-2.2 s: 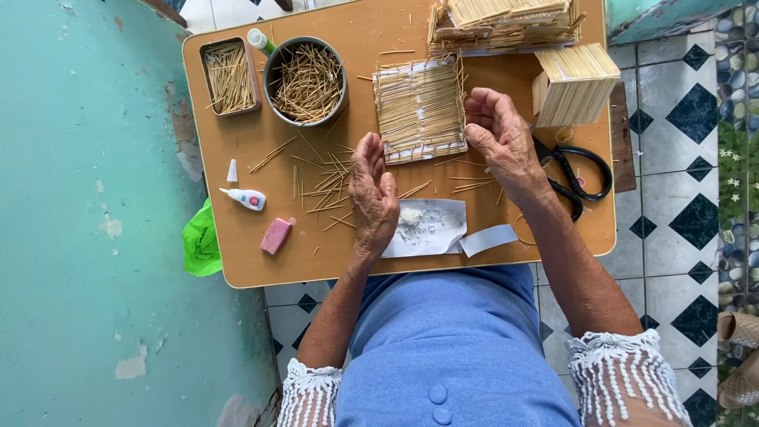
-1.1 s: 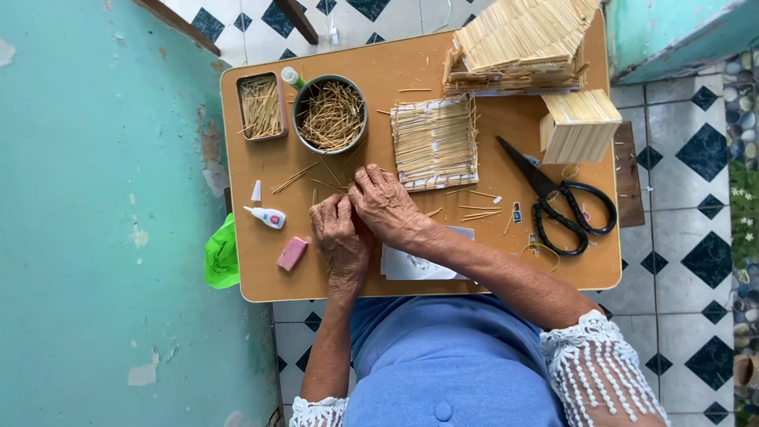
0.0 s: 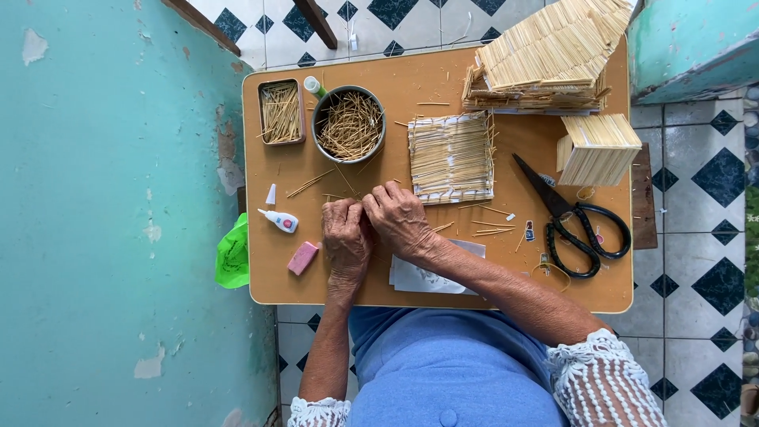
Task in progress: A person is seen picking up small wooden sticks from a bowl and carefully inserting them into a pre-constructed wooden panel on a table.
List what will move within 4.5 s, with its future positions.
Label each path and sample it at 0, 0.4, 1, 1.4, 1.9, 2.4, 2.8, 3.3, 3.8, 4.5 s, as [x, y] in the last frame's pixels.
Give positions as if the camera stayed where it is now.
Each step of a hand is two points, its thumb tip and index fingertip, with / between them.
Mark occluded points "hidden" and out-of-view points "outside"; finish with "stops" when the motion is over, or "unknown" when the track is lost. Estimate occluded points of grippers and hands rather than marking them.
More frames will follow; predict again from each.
left hand: [363, 211]/[363, 212] [362, 209]/[363, 210] [364, 211]/[364, 212] [368, 213]/[367, 208] [365, 209]/[365, 213] [352, 210]/[355, 213] [352, 211]/[355, 213] [354, 217]/[352, 212] [301, 211]/[299, 188] [299, 241]/[298, 242]
right hand: [374, 208]/[375, 208] [379, 207]/[378, 205] [376, 208]/[380, 211] [380, 208]/[384, 209] [386, 212]/[385, 210] [384, 191]/[379, 187] [365, 199]/[368, 196] [371, 202]/[378, 205] [333, 210]/[324, 200] [309, 232]/[309, 237]

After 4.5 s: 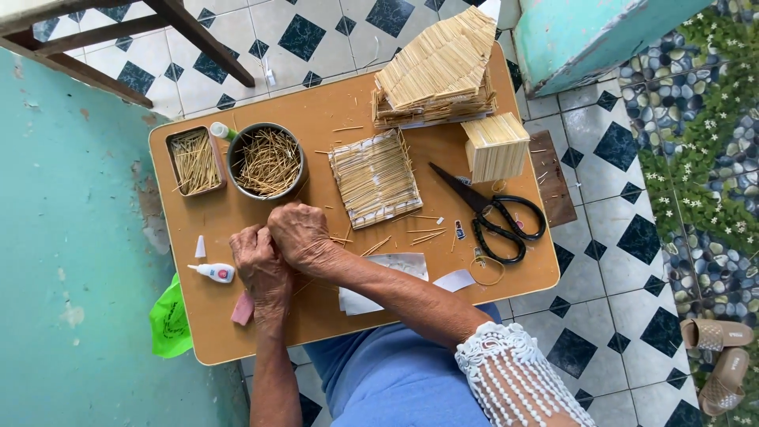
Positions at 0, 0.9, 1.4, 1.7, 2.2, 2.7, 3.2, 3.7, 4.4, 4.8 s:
thin wooden stick: hidden [326, 171] [319, 172] [329, 182] [345, 198] [336, 197] [340, 196] [406, 189] [448, 182] [453, 175]
left hand: [275, 233]/[275, 234] [326, 185]/[336, 178] [337, 191]/[329, 181] [343, 191]/[340, 189] [349, 204]/[347, 199] [350, 208]/[349, 206] [345, 207]/[348, 197] [405, 191]/[407, 191] [437, 194]/[441, 193] [419, 180]/[424, 180]
right hand: [288, 224]/[287, 228] [337, 179]/[347, 177] [328, 180]/[324, 172] [325, 181]/[323, 179] [338, 173]/[340, 181] [332, 190]/[336, 194] [355, 143]/[352, 145] [412, 181]/[428, 179] [458, 175]/[470, 175] [474, 176]/[485, 168]

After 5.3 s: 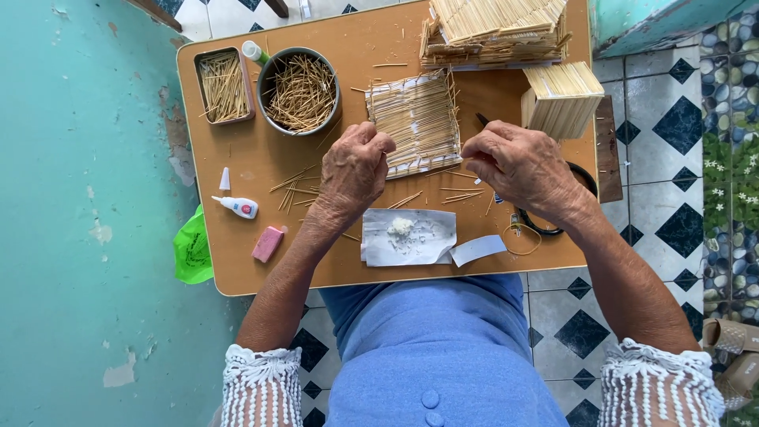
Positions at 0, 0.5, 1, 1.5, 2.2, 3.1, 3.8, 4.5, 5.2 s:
thin wooden stick: [409, 152] [422, 140] [431, 137] [434, 152] stops
left hand: [380, 156]/[387, 154] [395, 142]/[403, 141] [399, 141]/[410, 137] [410, 145]/[416, 151] [417, 148]/[417, 154] [417, 144]/[426, 143] [432, 151]/[424, 155] [440, 150]/[425, 155] [425, 164]/[428, 161]
right hand: [465, 160]/[469, 153] [473, 181]/[476, 178] [470, 190]/[473, 192] [472, 179]/[476, 184] [457, 161]/[461, 164] stops

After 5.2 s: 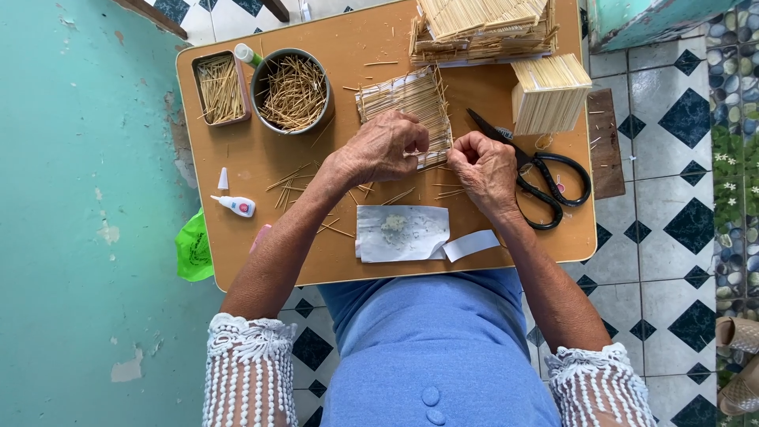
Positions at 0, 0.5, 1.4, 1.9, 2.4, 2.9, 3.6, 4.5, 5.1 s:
left hand: [416, 160]/[419, 157] [415, 155]/[418, 154] [412, 150]/[422, 142] [415, 142]/[417, 145] [417, 143]/[416, 149] [413, 144]/[413, 156] [411, 145]/[415, 153] stops

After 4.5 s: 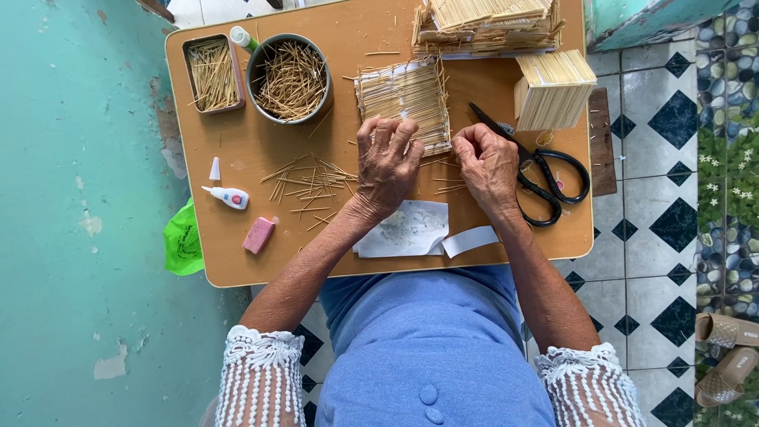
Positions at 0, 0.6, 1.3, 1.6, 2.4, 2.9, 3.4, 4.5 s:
left hand: [412, 137]/[415, 149] [409, 142]/[413, 152] [387, 155]/[391, 159] [402, 184]/[402, 186] [405, 164]/[407, 161] [405, 159]/[408, 160] [403, 157]/[407, 157] [411, 143]/[412, 143]
right hand: [459, 136]/[456, 143] [458, 136]/[457, 144] [457, 138]/[456, 145] [457, 138]/[456, 144] [457, 139]/[455, 144] [457, 139]/[455, 145] [458, 139]/[456, 144] [471, 134]/[469, 129]

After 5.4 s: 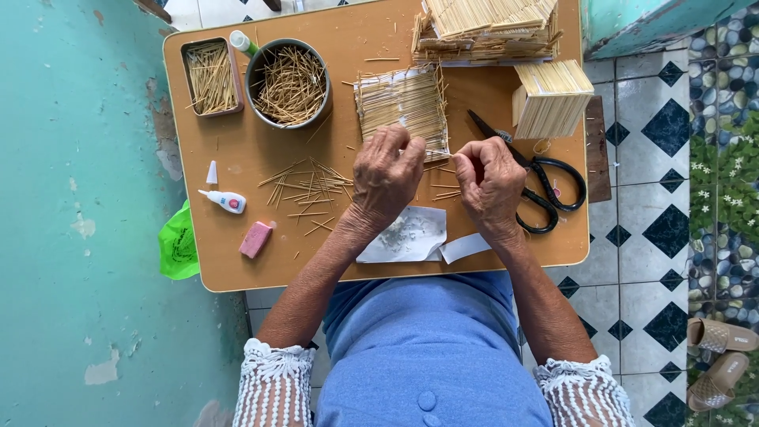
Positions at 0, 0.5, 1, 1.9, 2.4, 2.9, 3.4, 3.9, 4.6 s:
left hand: [418, 141]/[414, 151] [424, 137]/[416, 146] [419, 129]/[420, 133] [416, 148]/[416, 159] [417, 160]/[414, 174] [408, 158]/[404, 172] [406, 158]/[402, 171] [403, 159]/[402, 171] [400, 156]/[404, 164]
right hand: [459, 150]/[462, 159] [456, 153]/[463, 167] [449, 156]/[455, 169] [445, 156]/[454, 165] [446, 153]/[454, 159] [448, 154]/[451, 155] [452, 152]/[449, 150] [452, 153]/[449, 149] [436, 163]/[432, 153]

